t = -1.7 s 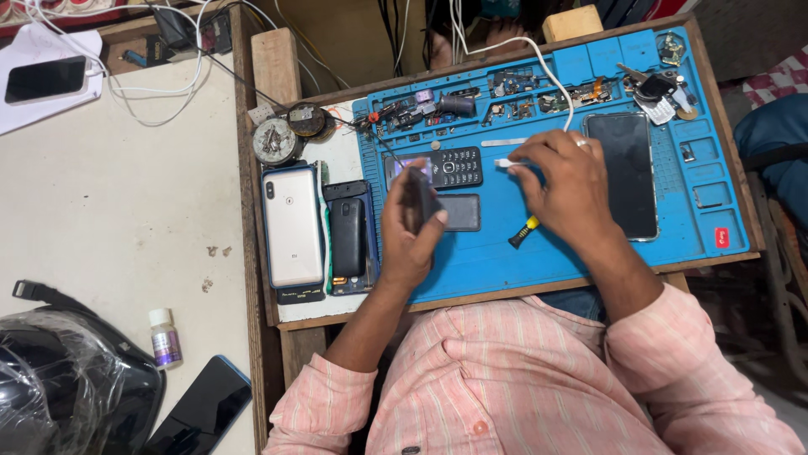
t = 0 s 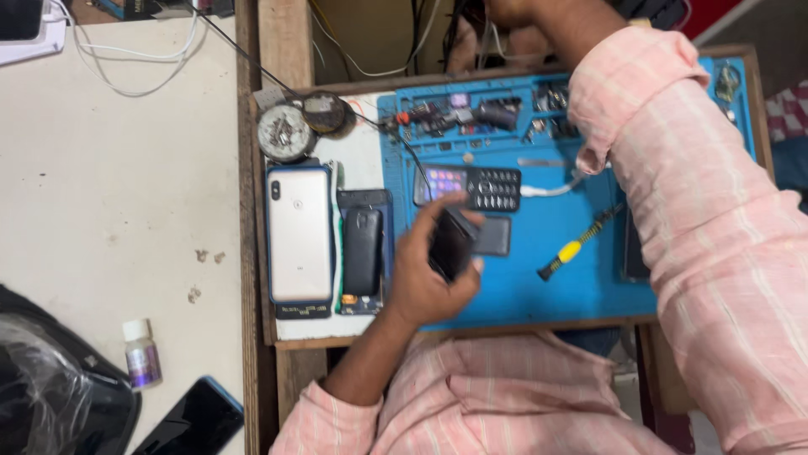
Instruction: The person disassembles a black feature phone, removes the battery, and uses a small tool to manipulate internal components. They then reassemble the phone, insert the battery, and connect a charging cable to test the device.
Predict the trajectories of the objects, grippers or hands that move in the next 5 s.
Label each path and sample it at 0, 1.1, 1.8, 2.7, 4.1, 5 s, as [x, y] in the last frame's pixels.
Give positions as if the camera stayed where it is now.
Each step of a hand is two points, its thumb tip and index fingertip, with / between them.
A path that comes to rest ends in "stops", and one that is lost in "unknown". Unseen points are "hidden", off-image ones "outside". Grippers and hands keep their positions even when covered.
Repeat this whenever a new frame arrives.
black Samsung feature phone: [452, 243] [423, 234] [295, 38] [430, 147] [441, 228] [442, 245]
white multi-head charging cable: hidden outside outside outside [518, 55] [526, 76]
left hand: [474, 259]/[457, 192] [442, 263]/[442, 189] [264, 17]/outside [432, 179]/[455, 110] [432, 208]/[477, 136] [462, 231]/[460, 177]

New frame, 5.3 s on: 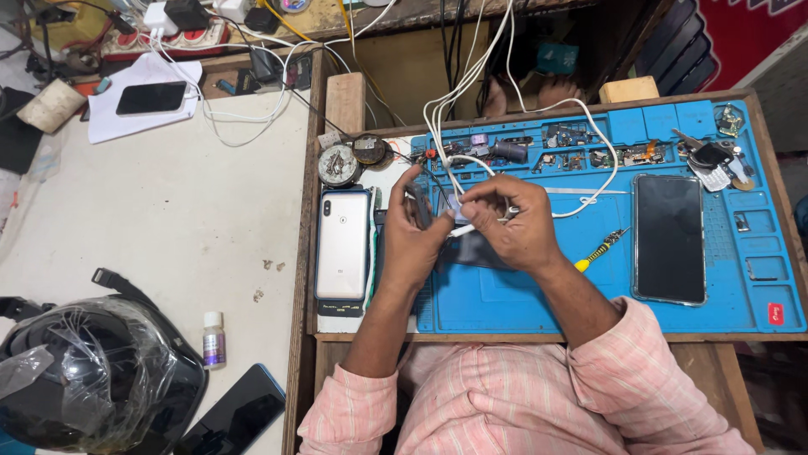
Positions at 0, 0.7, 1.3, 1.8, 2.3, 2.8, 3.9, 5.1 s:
black Samsung feature phone: [423, 209] [435, 227] [429, 221] [433, 217] [437, 216] [439, 218] [468, 200] [429, 177]
white multi-head charging cable: [452, 95] [437, 100] [438, 106] [442, 108] [442, 109] [442, 108] [445, 95] [507, 88]
left hand: [455, 212]/[421, 167] [447, 221]/[446, 168] [453, 224]/[429, 162] [463, 227]/[437, 163] [466, 227]/[429, 170] [467, 228]/[431, 172] [493, 223]/[434, 162] [464, 203]/[414, 167]
right hand: [468, 209]/[468, 204] [485, 207]/[497, 205] [477, 203]/[477, 186] [472, 209]/[474, 191] [477, 214]/[477, 197] [477, 214]/[475, 196] [499, 162]/[497, 149] [525, 126]/[538, 89]

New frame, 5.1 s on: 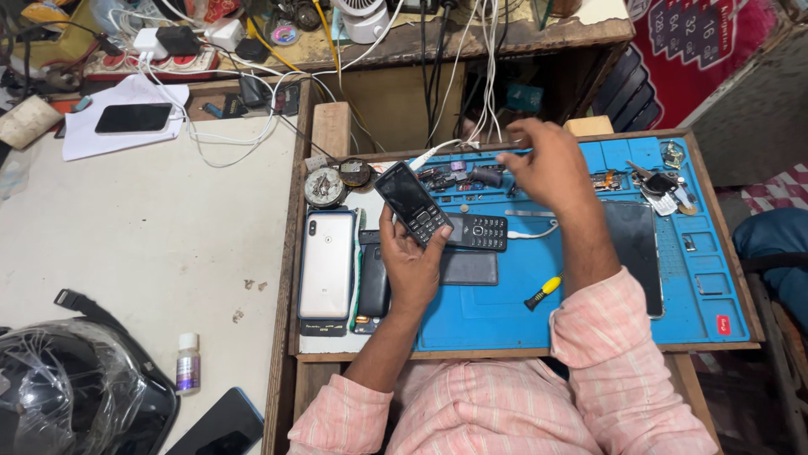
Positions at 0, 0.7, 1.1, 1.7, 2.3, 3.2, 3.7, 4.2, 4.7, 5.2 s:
black Samsung feature phone: [413, 205] [434, 211] [442, 215] stops
left hand: [446, 229]/[398, 195] [448, 234]/[417, 197] [448, 235]/[427, 201] [452, 236]/[437, 209] [453, 236]/[440, 212] [453, 237]/[441, 213] [453, 237]/[441, 213] [453, 237]/[441, 213] [454, 237]/[441, 212] [450, 235]/[441, 222]
right hand: [500, 160]/[511, 128] [462, 210]/[462, 192] [459, 219]/[460, 212] [459, 225]/[457, 212] [461, 226]/[463, 215] [460, 227]/[460, 215] [459, 226]/[462, 217] [461, 226]/[462, 217] [461, 226]/[458, 214] [463, 225]/[465, 218]

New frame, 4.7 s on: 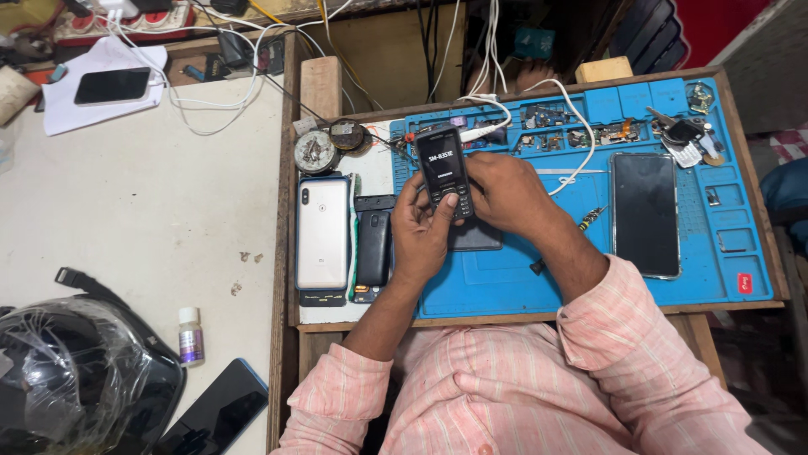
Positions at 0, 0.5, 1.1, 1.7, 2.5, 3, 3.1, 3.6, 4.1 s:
left hand: [454, 197]/[441, 171] [451, 195]/[441, 182] [454, 197]/[442, 181] [434, 192]/[439, 172] [443, 196]/[438, 176] [445, 196]/[440, 173] [446, 196]/[441, 173] [449, 197]/[440, 173] [443, 191]/[436, 169]
right hand: [462, 185]/[459, 172] [464, 184]/[465, 176] [463, 185]/[462, 175] [464, 177]/[464, 168] [476, 175]/[467, 164] [468, 177]/[465, 165] stops

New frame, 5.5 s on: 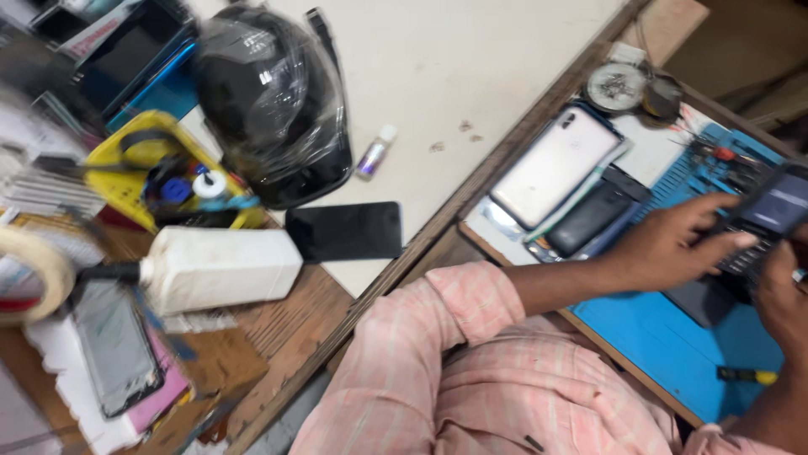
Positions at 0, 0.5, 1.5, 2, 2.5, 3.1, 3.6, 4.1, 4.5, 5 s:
left hand: [746, 243]/[743, 207] [755, 243]/[763, 213] [762, 256]/[766, 220] [752, 259]/[760, 217] [748, 258]/[758, 218] [755, 255]/[763, 220] [755, 255]/[766, 223] stops
right hand: [779, 246]/[782, 243] [801, 246]/outside [805, 253]/outside [798, 254]/outside [798, 256]/outside [797, 257]/[806, 242] [800, 256]/[807, 244] stops

